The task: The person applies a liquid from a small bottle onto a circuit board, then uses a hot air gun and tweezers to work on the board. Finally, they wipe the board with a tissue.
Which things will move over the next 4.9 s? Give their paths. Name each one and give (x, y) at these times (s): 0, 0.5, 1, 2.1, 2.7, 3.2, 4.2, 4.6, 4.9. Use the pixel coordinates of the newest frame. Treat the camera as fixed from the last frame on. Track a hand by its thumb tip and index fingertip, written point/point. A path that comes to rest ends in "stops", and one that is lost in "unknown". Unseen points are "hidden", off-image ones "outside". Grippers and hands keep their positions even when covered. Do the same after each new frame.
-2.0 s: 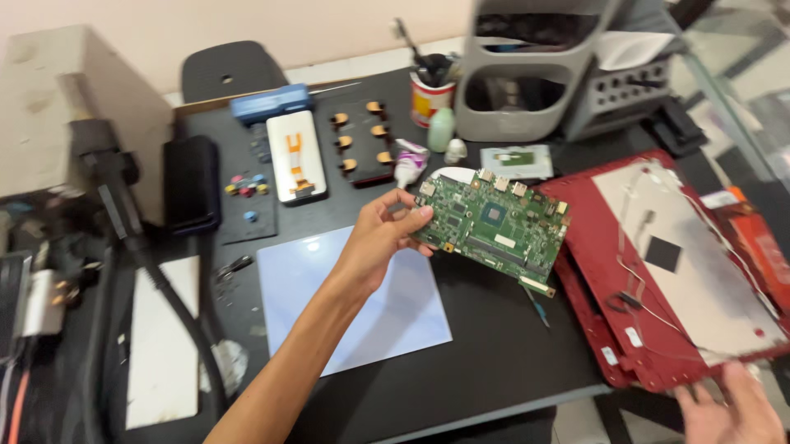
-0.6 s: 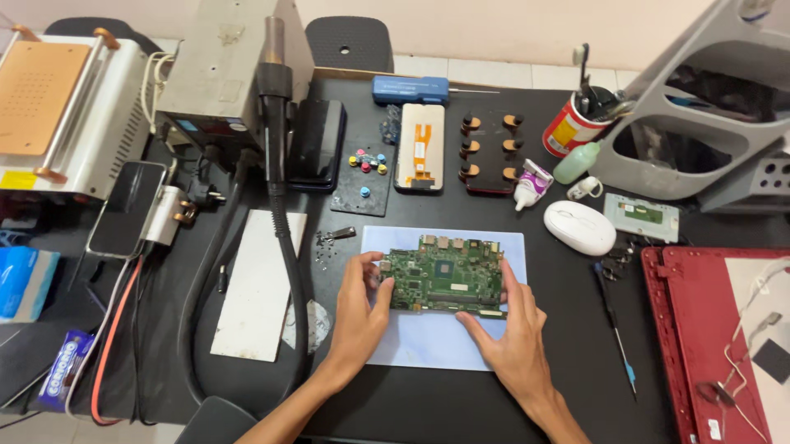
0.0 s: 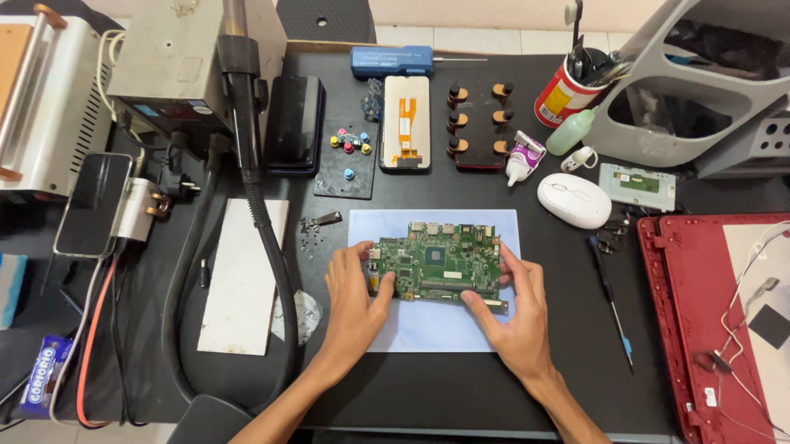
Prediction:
small dropper bottle: (576, 159) (576, 159) (576, 159) (632, 166) (534, 251) (530, 258) (547, 249) (550, 246) (554, 246)
left hand: (390, 277)/(370, 245) (391, 276)/(368, 241) (395, 279)/(370, 241) (420, 285)/(397, 233) (421, 297)/(408, 234) (419, 304)/(408, 246) (416, 305)/(405, 233) (414, 309)/(400, 229) (413, 315)/(404, 234)
right hand: (465, 298)/(501, 246) (467, 290)/(496, 248) (468, 290)/(496, 247) (608, 191)/(651, 164) (523, 261)/(543, 237) (525, 261)/(532, 244) (553, 250)/(549, 236) (557, 246)/(551, 232) (561, 246)/(554, 232)

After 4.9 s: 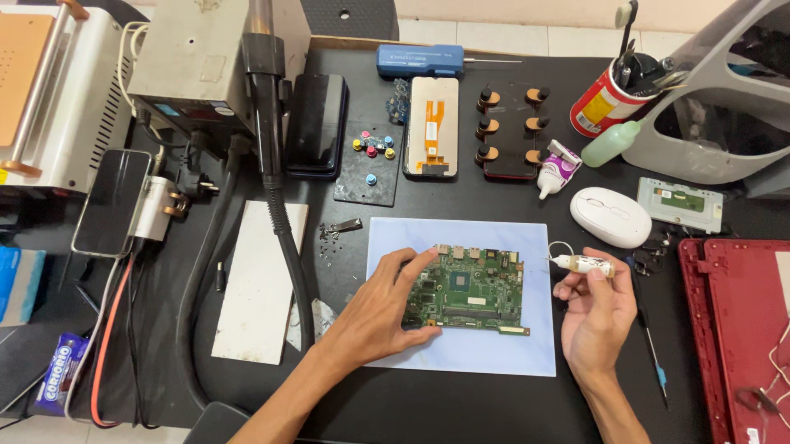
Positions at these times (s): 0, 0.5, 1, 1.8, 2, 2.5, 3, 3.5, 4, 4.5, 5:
green circuit board: (463, 289) (468, 281) (450, 265) (437, 261) (436, 262) (433, 264) (428, 261) (463, 287) (458, 283) stops
small dropper bottle: (585, 265) (594, 266) (596, 267) (592, 267) (590, 269) (587, 268) (588, 269) (573, 271) (566, 277) (543, 277) (537, 281)
left hand: (435, 335)/(430, 250) (430, 323)/(423, 249) (387, 266)/(457, 289) (379, 264)/(451, 282) (379, 266)/(450, 281) (377, 267)/(451, 283) (395, 285)/(434, 263) (434, 334)/(445, 267) (427, 327)/(440, 262) stops
right hand: (597, 269)/(590, 254) (606, 271)/(599, 256) (607, 273)/(599, 257) (605, 273)/(595, 257) (603, 273)/(594, 257) (599, 274)/(591, 258) (598, 275)/(591, 258) (582, 279)/(575, 263) (571, 283)/(565, 267) (542, 284)/(543, 270) (535, 288)/(538, 274)

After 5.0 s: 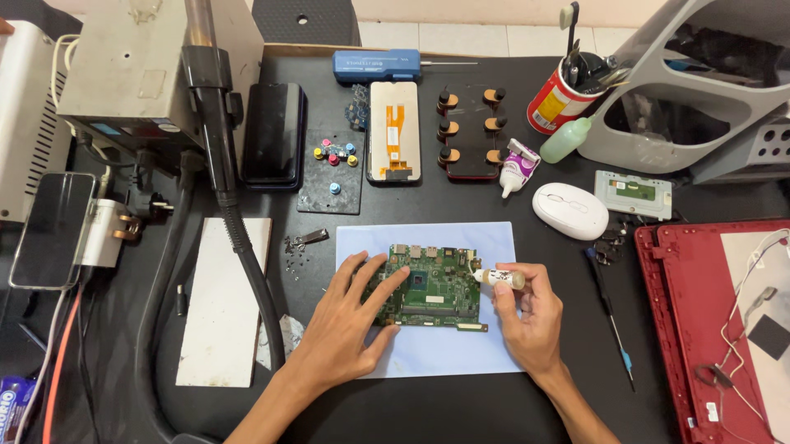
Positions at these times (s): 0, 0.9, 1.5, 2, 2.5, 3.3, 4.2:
small dropper bottle: (500, 277) (499, 277) (498, 276) (497, 276) (498, 277) (495, 279) (548, 251)
right hand: (499, 285)/(501, 271) (497, 286)/(499, 272) (496, 285)/(498, 271) (495, 286)/(497, 272) (497, 286)/(500, 272) (495, 288)/(496, 273) (541, 269)/(556, 250)

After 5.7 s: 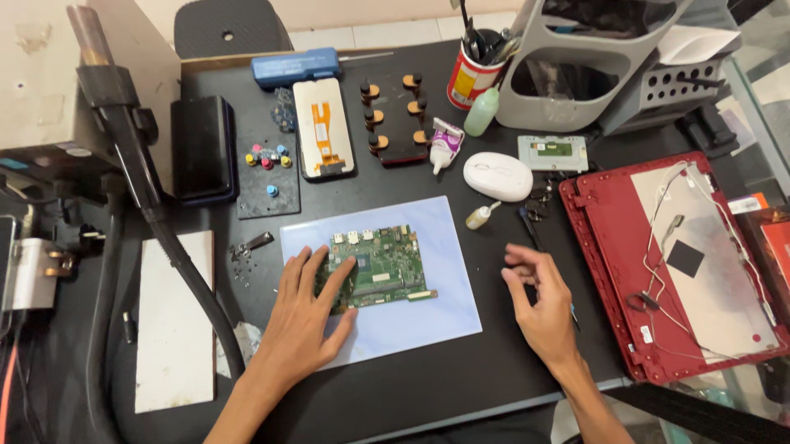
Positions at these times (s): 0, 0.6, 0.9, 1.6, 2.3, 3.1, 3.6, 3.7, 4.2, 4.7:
small dropper bottle: (478, 217) (478, 217) (478, 217) (478, 217) (478, 217) (478, 217) (478, 217) (478, 217) (478, 217) (447, 180)
folded white tissue: (696, 44) (696, 44) (696, 44) (700, 50) (610, 159) (445, 224) (472, 244) (463, 245) (349, 192) (313, 168)
left hand: (352, 312)/(349, 260) (385, 295)/(389, 260) (544, 265)/(566, 236) (711, 104)/(711, 51) (601, 196)/(623, 148) (460, 287)/(454, 236) (465, 294)/(477, 219) (462, 294)/(454, 202) (373, 224)/(292, 130) (357, 198)/(266, 103)
right hand: (505, 273)/(509, 250) (495, 301)/(496, 296) (529, 280)/(530, 275) (538, 266)/(541, 272) (550, 261)/(544, 259) (481, 249)/(484, 233) (493, 240)/(494, 229) (501, 242)/(490, 232) (499, 232)/(518, 173) (428, 192)/(441, 163)

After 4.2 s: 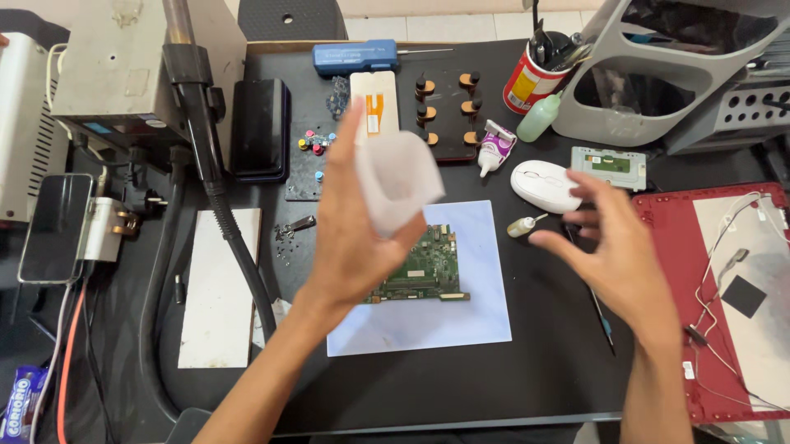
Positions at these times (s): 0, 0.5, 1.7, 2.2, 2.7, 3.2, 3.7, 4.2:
small dropper bottle: (522, 227) (489, 178) (443, 177) stops
folded white tissue: (397, 180) (368, 154) (309, 132) (444, 205) (479, 265) (612, 220) (668, 186) (610, 191)
left hand: (417, 213)/(356, 116) (405, 186)/(334, 88) (317, 171)/(264, 70) (428, 247)/(430, 151) (482, 302)/(506, 200) (494, 289)/(481, 176) (434, 209)/(436, 158) (205, 131)/(246, 115)
right hand: (539, 235)/(566, 177) (470, 188)/(486, 161) (396, 214)/(385, 189) (509, 221)/(507, 216) (518, 263)/(519, 243) (719, 194)/(683, 194) (718, 188)/outside (513, 217)/(519, 198)

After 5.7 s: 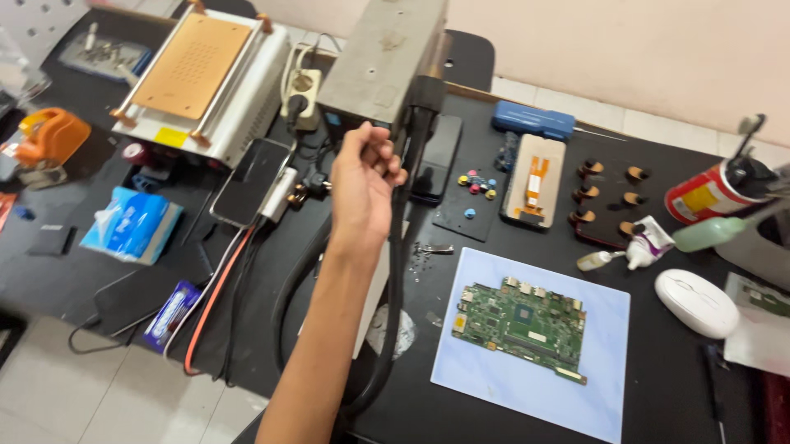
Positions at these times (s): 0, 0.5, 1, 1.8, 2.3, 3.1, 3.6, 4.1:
metal tweezers: hidden outside hidden hidden (558, 369) (583, 341) (616, 322) (610, 325)
left hand: (366, 129)/(380, 139) (356, 151)/(366, 155) (348, 168)/(372, 163) (357, 160)/(377, 159) (371, 173)/(390, 179) (441, 182)/(463, 175) (397, 182)/(440, 164) (384, 184)/(429, 162)

